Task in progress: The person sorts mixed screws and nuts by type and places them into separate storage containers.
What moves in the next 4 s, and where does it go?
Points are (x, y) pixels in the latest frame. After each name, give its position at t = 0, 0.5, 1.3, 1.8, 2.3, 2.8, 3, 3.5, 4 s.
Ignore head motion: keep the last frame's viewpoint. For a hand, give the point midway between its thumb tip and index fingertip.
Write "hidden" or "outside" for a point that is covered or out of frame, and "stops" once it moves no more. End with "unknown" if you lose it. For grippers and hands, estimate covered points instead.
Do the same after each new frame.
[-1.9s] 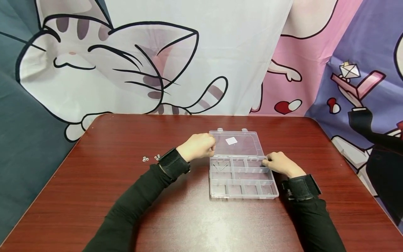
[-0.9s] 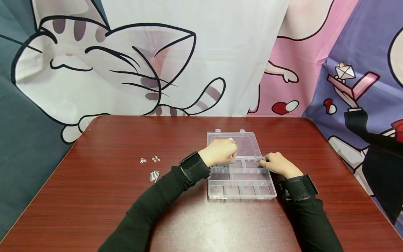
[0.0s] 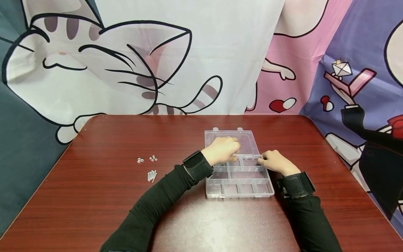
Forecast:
left hand: (230, 156) (231, 155) (215, 147) (192, 142) (166, 142) (144, 147) (139, 150) (134, 157) (132, 163)

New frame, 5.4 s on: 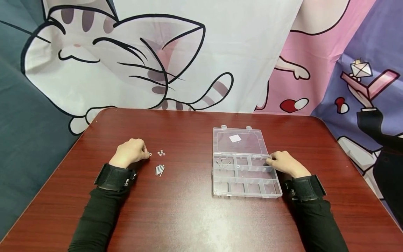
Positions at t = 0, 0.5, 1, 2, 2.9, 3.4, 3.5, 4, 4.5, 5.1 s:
small silver nut: (148, 155) (157, 152) (178, 151) (210, 148) (237, 153) (245, 155) (245, 155) (245, 155) (238, 163) (238, 163)
left hand: (141, 156) (152, 154) (172, 151) (201, 147) (229, 150) (238, 153) (238, 153) (238, 152) (240, 150) (237, 148)

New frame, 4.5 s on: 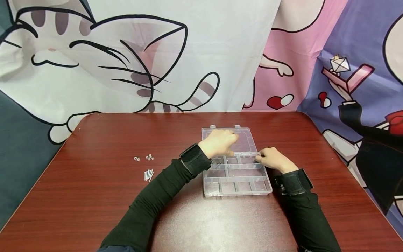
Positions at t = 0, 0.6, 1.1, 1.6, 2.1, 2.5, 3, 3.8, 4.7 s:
left hand: (229, 150) (225, 148) (213, 144) (195, 143) (180, 143) (170, 144) (153, 145) (131, 154) (129, 158)

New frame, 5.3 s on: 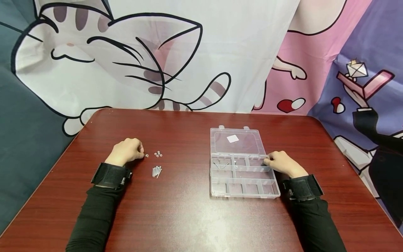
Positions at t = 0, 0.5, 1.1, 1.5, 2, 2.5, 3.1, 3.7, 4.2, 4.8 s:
small silver nut: (142, 154) (139, 155) (138, 156) (139, 156) (147, 149) (167, 147) (186, 143) (201, 142) (216, 144) (232, 151)
left hand: (137, 154) (133, 157) (132, 157) (132, 157) (141, 152) (160, 148) (179, 143) (194, 142) (209, 144) (224, 150)

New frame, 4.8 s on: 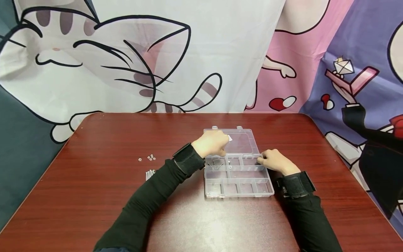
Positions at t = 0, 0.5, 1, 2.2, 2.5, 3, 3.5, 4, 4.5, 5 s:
small silver nut: (224, 152) (236, 155) (236, 156) hidden hidden hidden hidden hidden hidden hidden
left hand: (217, 150) (229, 154) (230, 154) (227, 150) (220, 149) (206, 145) (188, 142) (165, 143) (147, 147) (136, 157)

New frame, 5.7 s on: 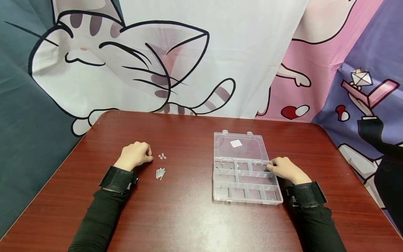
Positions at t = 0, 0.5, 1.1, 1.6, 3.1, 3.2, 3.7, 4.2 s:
small silver nut: (150, 157) (151, 157) (151, 157) (151, 156) (193, 152) (195, 152) (206, 151) (221, 153)
left hand: (145, 157) (145, 158) (145, 158) (145, 157) (186, 152) (189, 152) (199, 152) (212, 152)

